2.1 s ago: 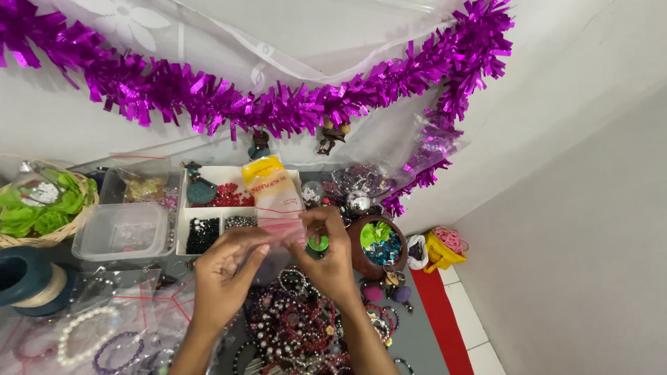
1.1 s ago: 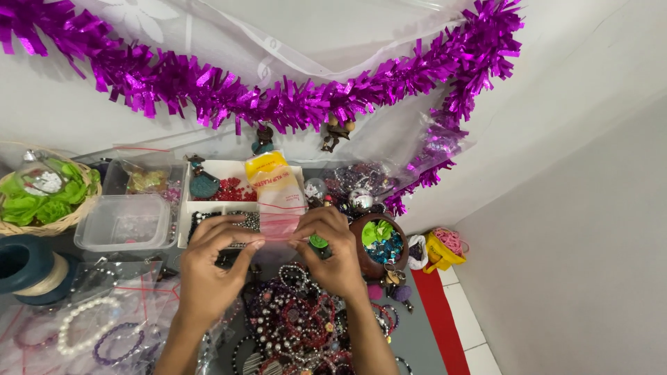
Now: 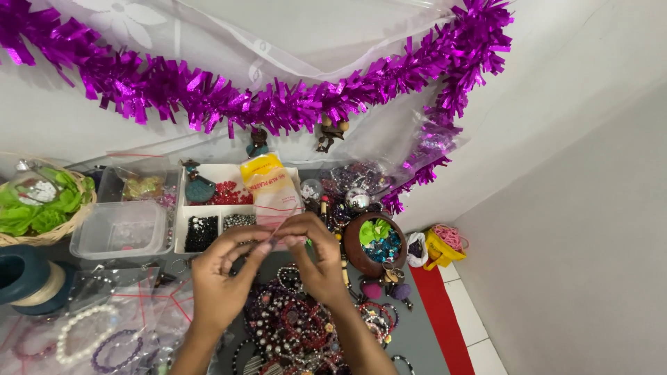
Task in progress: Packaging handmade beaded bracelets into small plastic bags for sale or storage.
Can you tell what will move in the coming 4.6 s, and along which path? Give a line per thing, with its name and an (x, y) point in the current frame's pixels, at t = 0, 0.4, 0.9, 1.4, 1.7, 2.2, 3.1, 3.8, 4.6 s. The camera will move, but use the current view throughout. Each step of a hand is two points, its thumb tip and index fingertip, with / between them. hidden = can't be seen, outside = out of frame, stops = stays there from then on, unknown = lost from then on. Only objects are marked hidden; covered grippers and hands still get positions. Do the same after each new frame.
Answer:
small zip bag with purple bracelet: (274, 255) (275, 255) (275, 254) (295, 224) (288, 224) (290, 220) (288, 220) (286, 224) (282, 235)
left hand: (269, 250)/(268, 234) (261, 250)/(265, 238) (258, 247)/(258, 238) (262, 252)/(262, 238) (257, 254)/(248, 229) (253, 249)/(248, 224) (260, 246)/(251, 228) (257, 247)/(255, 231) (262, 249)/(264, 224)
right hand: (287, 236)/(277, 236) (279, 247)/(285, 231) (295, 239)/(293, 235) (332, 216)/(333, 212) (330, 223)/(332, 215) (328, 227)/(331, 218) (325, 230)/(332, 227) (326, 226)/(333, 224) (323, 224)/(322, 220)

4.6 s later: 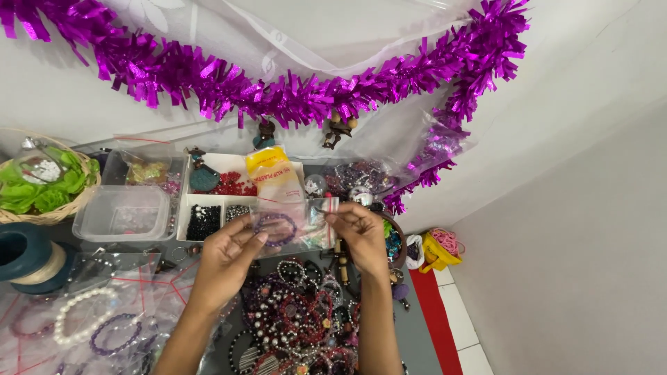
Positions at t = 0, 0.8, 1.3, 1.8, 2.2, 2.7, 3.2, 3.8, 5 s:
small zip bag with purple bracelet: (292, 226) (289, 250) (241, 287) (104, 320) (120, 328) stops
small clear zip bag: hidden hidden hidden hidden hidden (283, 222) (297, 219) (281, 220) (268, 219)
left hand: (267, 241)/(271, 215) (283, 257)/(274, 213) (199, 309)/(205, 297) (61, 312)/(45, 321) (84, 308)/(64, 315) (188, 273)/(173, 258) (270, 269)/(266, 255) (280, 251)/(279, 243) (271, 238)/(268, 241)
right hand: (329, 219)/(328, 215) (315, 241)/(308, 237) (296, 256)/(294, 235) (311, 230)/(310, 220) (292, 237)/(290, 227) (295, 225)/(293, 226) (305, 237)/(306, 234) (277, 249)/(281, 244) (286, 227)/(280, 215)

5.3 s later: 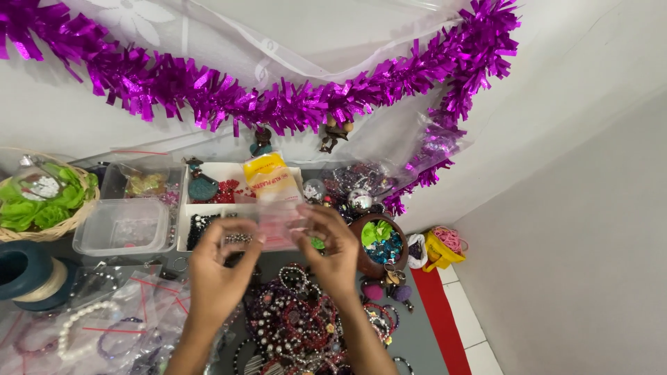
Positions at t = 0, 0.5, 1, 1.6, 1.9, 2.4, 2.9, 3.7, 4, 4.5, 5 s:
small clear zip bag: (271, 225) (279, 232) (273, 251) (254, 245) (253, 245) (261, 249) (256, 251) stops
silver and black beaded bracelet: (294, 278) (294, 278) (291, 281) (289, 285) (288, 286) (306, 264) (316, 267) (300, 233) (300, 236) (317, 222) (298, 228)
left hand: (262, 242)/(252, 226) (241, 240)/(245, 232) (292, 276)/(280, 221) (269, 263)/(256, 216) (269, 261)/(256, 216) (274, 271)/(259, 222) (270, 273)/(257, 226) stops
right hand: (298, 233)/(300, 213) (315, 242)/(313, 217) (291, 267)/(289, 240) (298, 299)/(279, 271) (295, 302)/(279, 285) (314, 267)/(303, 255) (317, 259)/(309, 257) (312, 259)/(298, 212) (309, 251)/(297, 221) (319, 242)/(335, 209) (314, 241)/(316, 232)

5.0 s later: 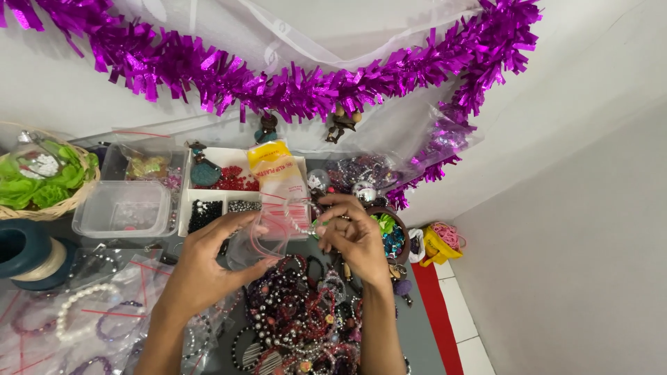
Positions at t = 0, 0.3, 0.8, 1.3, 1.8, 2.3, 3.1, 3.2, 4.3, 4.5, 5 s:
small clear zip bag: (257, 241) (257, 242) (265, 249) (269, 252) (271, 251) (275, 251) (274, 262) (273, 262) (283, 241) stops
silver and black beaded bracelet: (303, 217) (310, 228) (320, 231) (299, 240) (284, 245) (275, 250) (268, 270) (265, 268) (287, 251) (286, 254) (279, 250)
left hand: (272, 264)/(260, 213) (272, 265)/(262, 214) (281, 273)/(272, 226) (285, 272)/(281, 229) (286, 272)/(279, 225) (293, 273)/(285, 224) (276, 255)/(277, 239) (273, 250)/(272, 235) (275, 240)/(273, 217) (266, 231)/(263, 219) (267, 227)/(268, 224)
right hand: (319, 230)/(322, 221) (329, 218)/(330, 207) (338, 216)/(342, 211) (319, 225)/(324, 223) (302, 234)/(308, 227) (296, 240)/(296, 232) (302, 239)/(292, 235) (301, 243)/(293, 234) (302, 228)/(305, 201) (300, 229)/(303, 204) (295, 235)/(300, 205)

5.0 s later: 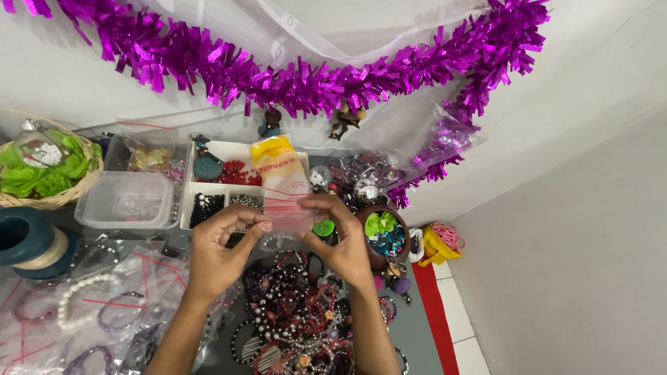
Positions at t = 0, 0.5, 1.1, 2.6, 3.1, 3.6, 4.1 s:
left hand: (268, 222)/(269, 220) (278, 231)/(278, 227) (279, 233)/(280, 227) (277, 231)/(277, 229) (275, 232)/(274, 229) (271, 231)/(271, 229) (268, 227)/(266, 226)
right hand: (296, 231)/(302, 201) (287, 233)/(291, 226) (287, 233)/(291, 228) (295, 231)/(298, 228) (298, 229)/(303, 225) (305, 231)/(306, 224) (307, 222)/(309, 218)

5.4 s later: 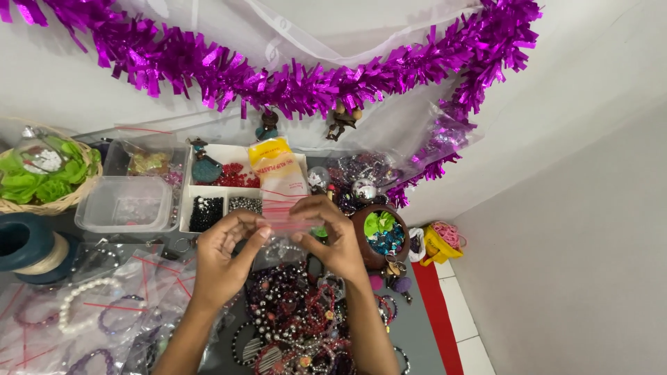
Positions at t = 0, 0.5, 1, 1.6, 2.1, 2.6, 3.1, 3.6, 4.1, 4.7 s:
small clear zip bag: (283, 242) (276, 258) (208, 282) (102, 308) (99, 314) (97, 317) stops
silver and black beaded bracelet: (282, 250) (280, 268) hidden hidden hidden hidden (87, 345) stops
small clear zip bag: hidden hidden hidden hidden (279, 211) (279, 213) (291, 217) (290, 220) (286, 230) (279, 213)
left hand: (267, 233)/(267, 225) (275, 253)/(276, 240) (196, 314)/(202, 297) (83, 292)/(79, 291) (98, 294)/(80, 273) (157, 272)/(155, 249) (239, 254)/(242, 243) (298, 262)/(286, 240) (271, 246)/(267, 240) (278, 247)/(276, 237)
right hand: (293, 234)/(293, 218) (285, 258)/(281, 249) (294, 248)/(291, 233) (300, 227)/(298, 221) (290, 224)/(284, 213) (288, 218)/(290, 220) (315, 216)/(313, 213) (295, 243)/(295, 239) (298, 235)/(302, 235) (282, 237)/(277, 215)

